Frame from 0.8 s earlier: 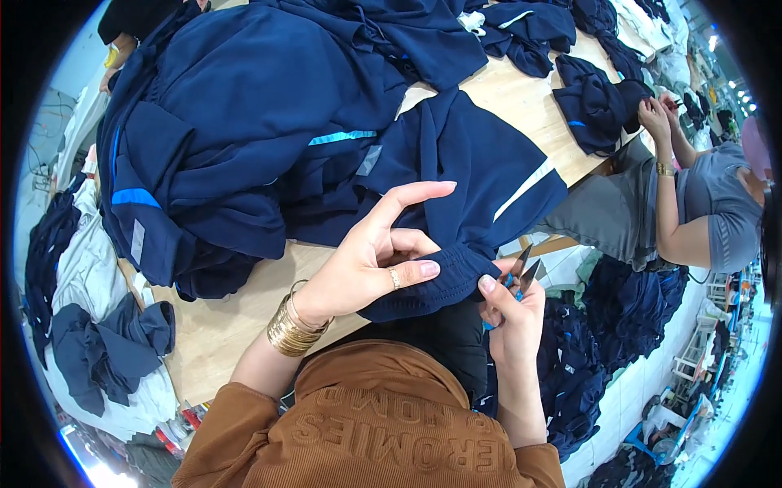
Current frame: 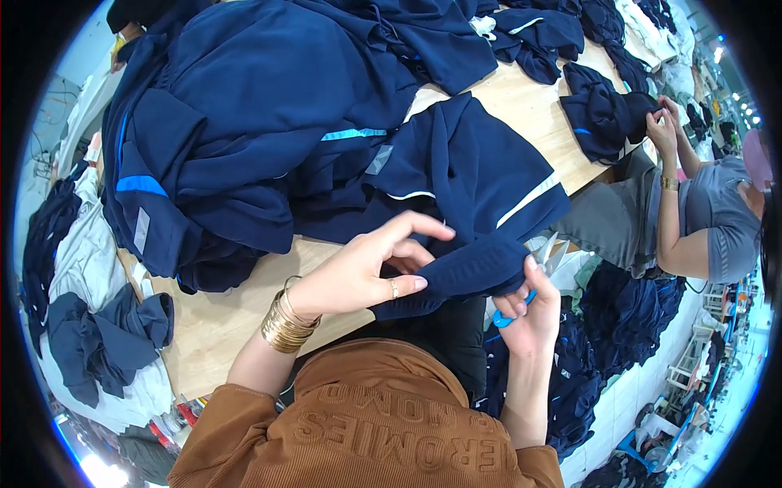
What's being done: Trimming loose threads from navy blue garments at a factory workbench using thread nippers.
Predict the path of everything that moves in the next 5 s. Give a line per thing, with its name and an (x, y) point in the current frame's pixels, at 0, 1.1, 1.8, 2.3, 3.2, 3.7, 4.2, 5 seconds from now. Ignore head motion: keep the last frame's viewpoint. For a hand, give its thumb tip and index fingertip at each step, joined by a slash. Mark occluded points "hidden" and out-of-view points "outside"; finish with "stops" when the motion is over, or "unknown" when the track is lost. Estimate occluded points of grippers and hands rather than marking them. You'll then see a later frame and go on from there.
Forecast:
navy shorts with white stripes: (462, 210) (459, 218) (461, 208) (489, 218) (462, 248) (572, 267) (501, 246) (471, 233)
blue-handled thread nippers: (513, 307) (549, 273) (485, 244) (594, 233) hidden hidden hidden hidden
left hand: (425, 278)/(442, 233) (411, 294)/(419, 266) (425, 243)/(447, 230) (456, 240)/(475, 184) (477, 261)/(467, 259) (446, 217)/(469, 190) (305, 140)/(332, 132) (308, 155)/(340, 159)
right hand: (530, 260)/(530, 261) (516, 275)/(523, 273) (453, 262)/(451, 253) (571, 244)/(569, 224) (527, 277)/(524, 234) (711, 259)/(694, 256) (693, 272)/(682, 266) (680, 235)/(674, 232)

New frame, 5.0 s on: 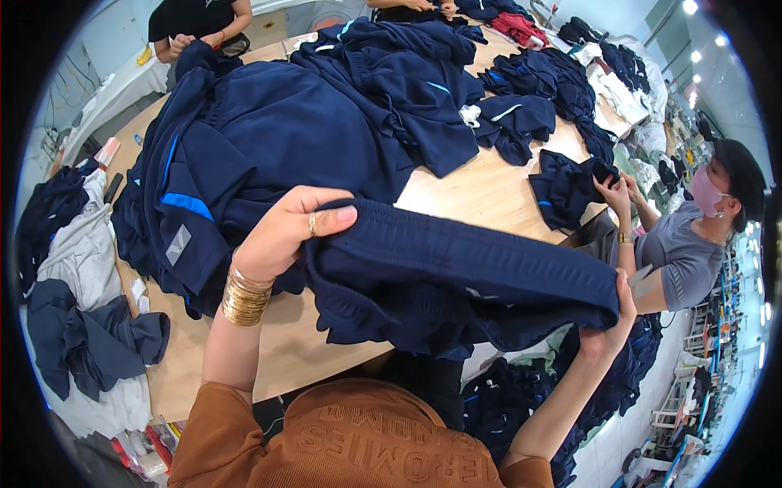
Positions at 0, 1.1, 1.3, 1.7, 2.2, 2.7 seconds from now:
navy shorts with white stripes: (452, 278) (420, 287) (416, 283) (414, 290) (443, 285) (413, 294)
blue-handled thread nippers: hidden (509, 262) (501, 271) (501, 255) (573, 258) (416, 292)
left hand: (353, 215)/(370, 221) (383, 201)/(399, 205) (369, 199)/(392, 204) (398, 242)/(409, 239) (364, 270)/(366, 257) (377, 243)/(383, 222)
right hand: (621, 272)/(616, 271) (487, 272)/(480, 258) (480, 303)/(467, 245) (461, 281)/(468, 228) (517, 252)/(524, 235) (388, 287)/(407, 250)

